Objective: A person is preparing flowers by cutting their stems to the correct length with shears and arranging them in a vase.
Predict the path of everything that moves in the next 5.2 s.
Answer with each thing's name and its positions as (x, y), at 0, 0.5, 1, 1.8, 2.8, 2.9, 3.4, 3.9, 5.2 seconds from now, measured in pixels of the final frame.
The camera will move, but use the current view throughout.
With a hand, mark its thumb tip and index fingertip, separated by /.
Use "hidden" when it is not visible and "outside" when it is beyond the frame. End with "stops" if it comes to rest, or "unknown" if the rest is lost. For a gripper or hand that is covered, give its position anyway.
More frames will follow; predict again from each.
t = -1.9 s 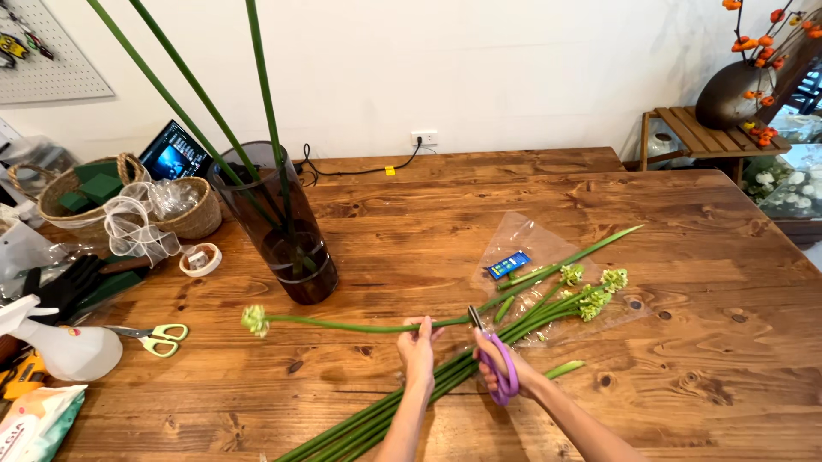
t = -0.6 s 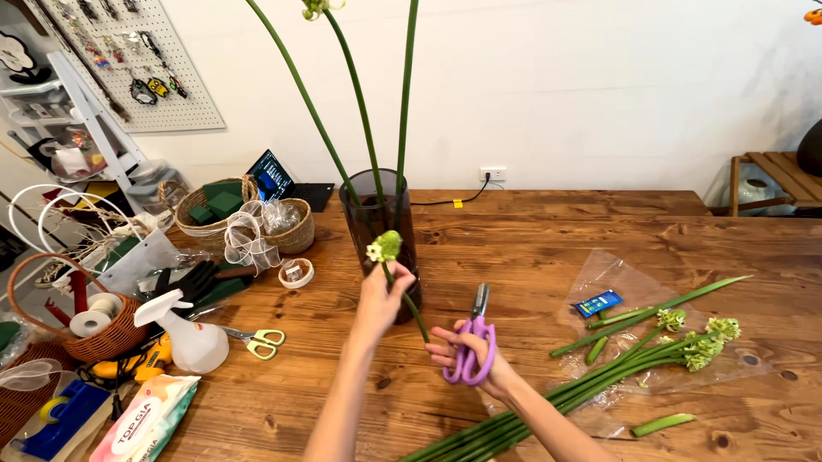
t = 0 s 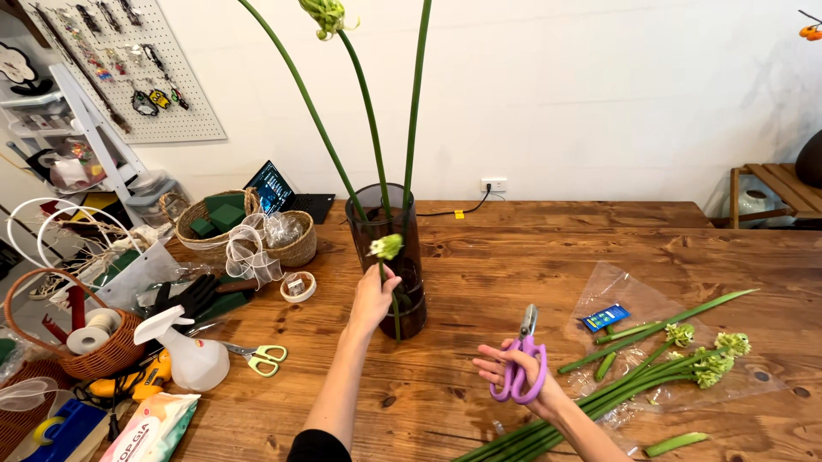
purple-handled shears: (523, 362) (521, 366) (547, 376) (544, 373) (556, 374) (557, 375) (555, 375) (564, 377) (570, 379)
green flower stem with white blossom: (390, 285) (299, 86) (359, 212) (357, 213) (372, 241) (372, 242) (354, 209) (353, 215) (359, 217)
left hand: (397, 274)/(392, 282) (292, 52)/(286, 42) (352, 187)/(353, 186) (351, 194)/(350, 199) (372, 209)/(353, 205) (372, 210)/(353, 205) (343, 165)/(337, 171) (349, 182)/(347, 189) (343, 188)/(344, 188)
right hand: (499, 355)/(504, 345) (503, 359)/(502, 351) (527, 366)/(528, 356) (523, 362)/(526, 356) (535, 363)/(536, 358) (535, 362)/(536, 358) (533, 362)/(536, 357) (542, 365)/(542, 357) (548, 367)/(550, 362)

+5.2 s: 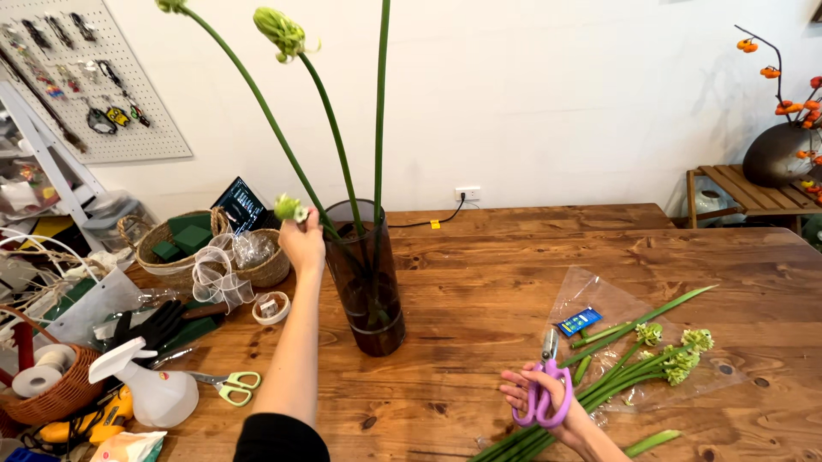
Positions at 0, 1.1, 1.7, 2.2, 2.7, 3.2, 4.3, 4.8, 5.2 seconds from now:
purple-handled shears: (546, 385) (562, 402) (659, 459) (648, 437) (597, 425) (612, 440) (614, 413) (609, 430) (611, 436)
long green flower stem: (578, 400) (578, 400) (543, 432) (547, 394) (626, 191) (654, 195) (505, 335) (418, 378) (408, 383)
left hand: (312, 207)/(313, 207) (356, 291)/(352, 295) (540, 424)/(529, 423) (541, 364)/(541, 376) (598, 182)/(592, 192) (571, 188)/(566, 200) (440, 330)/(460, 336) (414, 374)/(434, 378) (396, 378)/(417, 381)
right hand: (524, 375)/(526, 370) (539, 387)/(542, 384) (630, 435)/(634, 437) (620, 416)/(622, 416) (581, 390)/(561, 397) (610, 400)/(573, 417) (614, 372)/(580, 398) (586, 394)/(582, 423) (587, 406)/(589, 441)

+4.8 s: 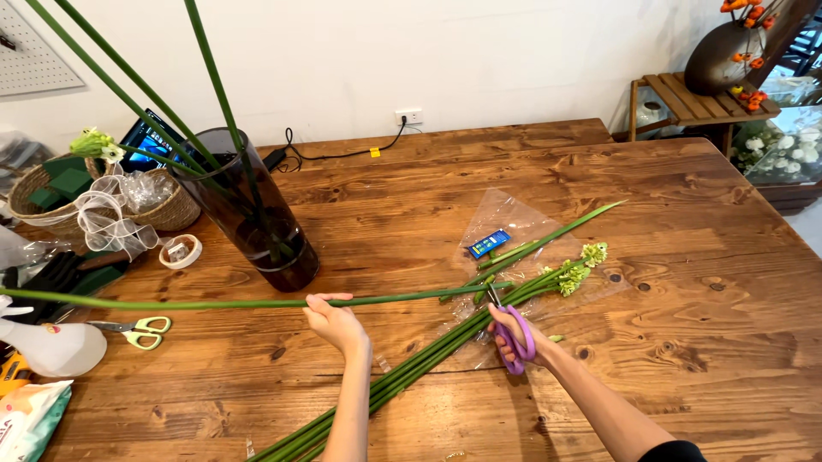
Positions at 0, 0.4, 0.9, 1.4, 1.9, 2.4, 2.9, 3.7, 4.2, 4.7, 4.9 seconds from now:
purple-handled shears: (510, 331) (509, 336) (467, 305) (478, 310) (494, 314) (494, 314) (496, 316) (511, 311) (536, 271) (591, 296) (586, 311)
long green flower stem: (238, 304) (242, 309) outside outside outside (16, 24) (28, 36) (53, 8) (221, 79) stops
left hand: (309, 298)/(330, 300) (291, 303)/(314, 304) outside outside (132, 83)/(130, 82) (180, 115)/(188, 127) (204, 138)/(197, 135) (218, 156)/(204, 142) (407, 191)/(409, 194) (466, 323)/(455, 322) (471, 326)/(456, 327)
right hand: (491, 302)/(489, 327) (490, 313)/(490, 342) (455, 269)/(449, 304) (465, 276)/(456, 310) (488, 285)/(473, 318) (486, 286)/(473, 318) (490, 287)/(475, 318) (505, 274)/(489, 305) (525, 236)/(516, 267) (580, 260)/(565, 291) (576, 272)/(565, 305)

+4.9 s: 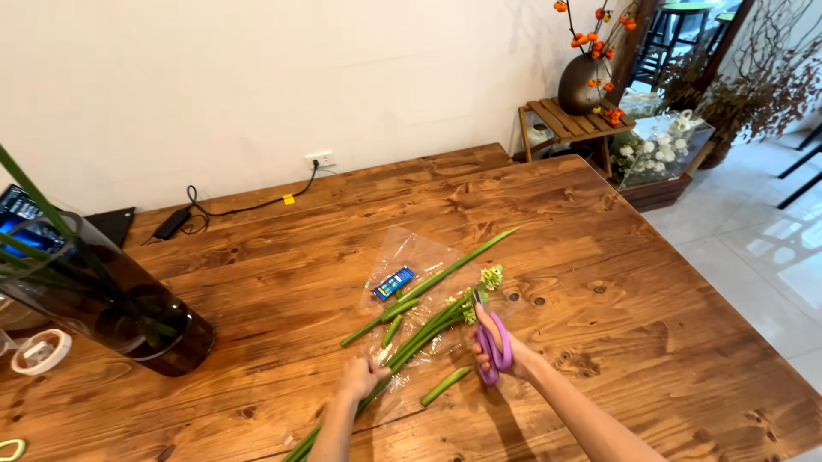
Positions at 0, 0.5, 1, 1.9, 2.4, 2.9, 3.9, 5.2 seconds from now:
purple-handled shears: (491, 340) (476, 363) (475, 347) (479, 342) (478, 344) (478, 335) (481, 295) (475, 289)
thin green flower stem: (385, 366) (362, 365) (378, 384) (376, 388) (375, 376) (349, 360) (342, 387) (370, 355)
left hand: (392, 374)/(377, 377) (390, 347)/(387, 346) (402, 370)/(400, 367) (398, 373)/(392, 378) (404, 360)/(402, 368) (381, 322)/(387, 342) (403, 345)/(393, 343) (451, 264)/(451, 265)
right hand: (475, 304)/(472, 337) (461, 324)/(456, 357) (453, 332)/(466, 334) (455, 331)/(476, 330) (456, 335)/(476, 336) (458, 326)/(472, 329) (456, 279)/(478, 282) (446, 269)/(467, 269)

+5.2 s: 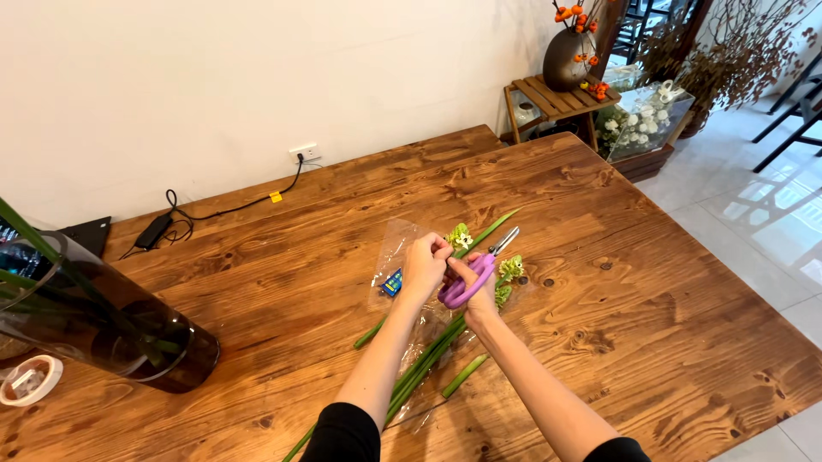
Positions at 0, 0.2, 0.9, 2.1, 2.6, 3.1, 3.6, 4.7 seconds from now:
left hand: (452, 250)/(452, 251) (449, 249)/(448, 252) (450, 250)/(443, 249) (429, 259)/(431, 268) (440, 265)/(436, 260) (442, 266)/(439, 260) (444, 271)/(442, 264) (444, 272)/(443, 266)

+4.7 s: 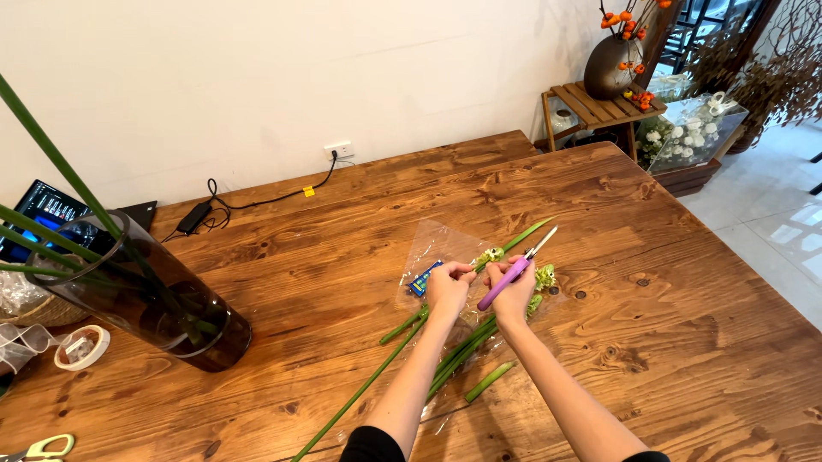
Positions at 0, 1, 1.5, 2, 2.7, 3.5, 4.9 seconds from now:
purple-handled shears: (514, 272) (508, 291) (523, 279) (535, 277) (535, 271) (533, 272) (529, 274)
left hand: (475, 277)/(474, 270) (454, 272)/(459, 283) (467, 315)/(469, 318) (465, 295)/(470, 297) (463, 291)/(466, 288) (460, 289)/(463, 285) (455, 291)/(463, 299)
right hand: (488, 266)/(509, 261) (482, 273)/(504, 273) (495, 263)/(519, 262) (524, 252)/(533, 263) (522, 242)/(529, 255) (509, 257)/(523, 259) (503, 254)/(523, 256)

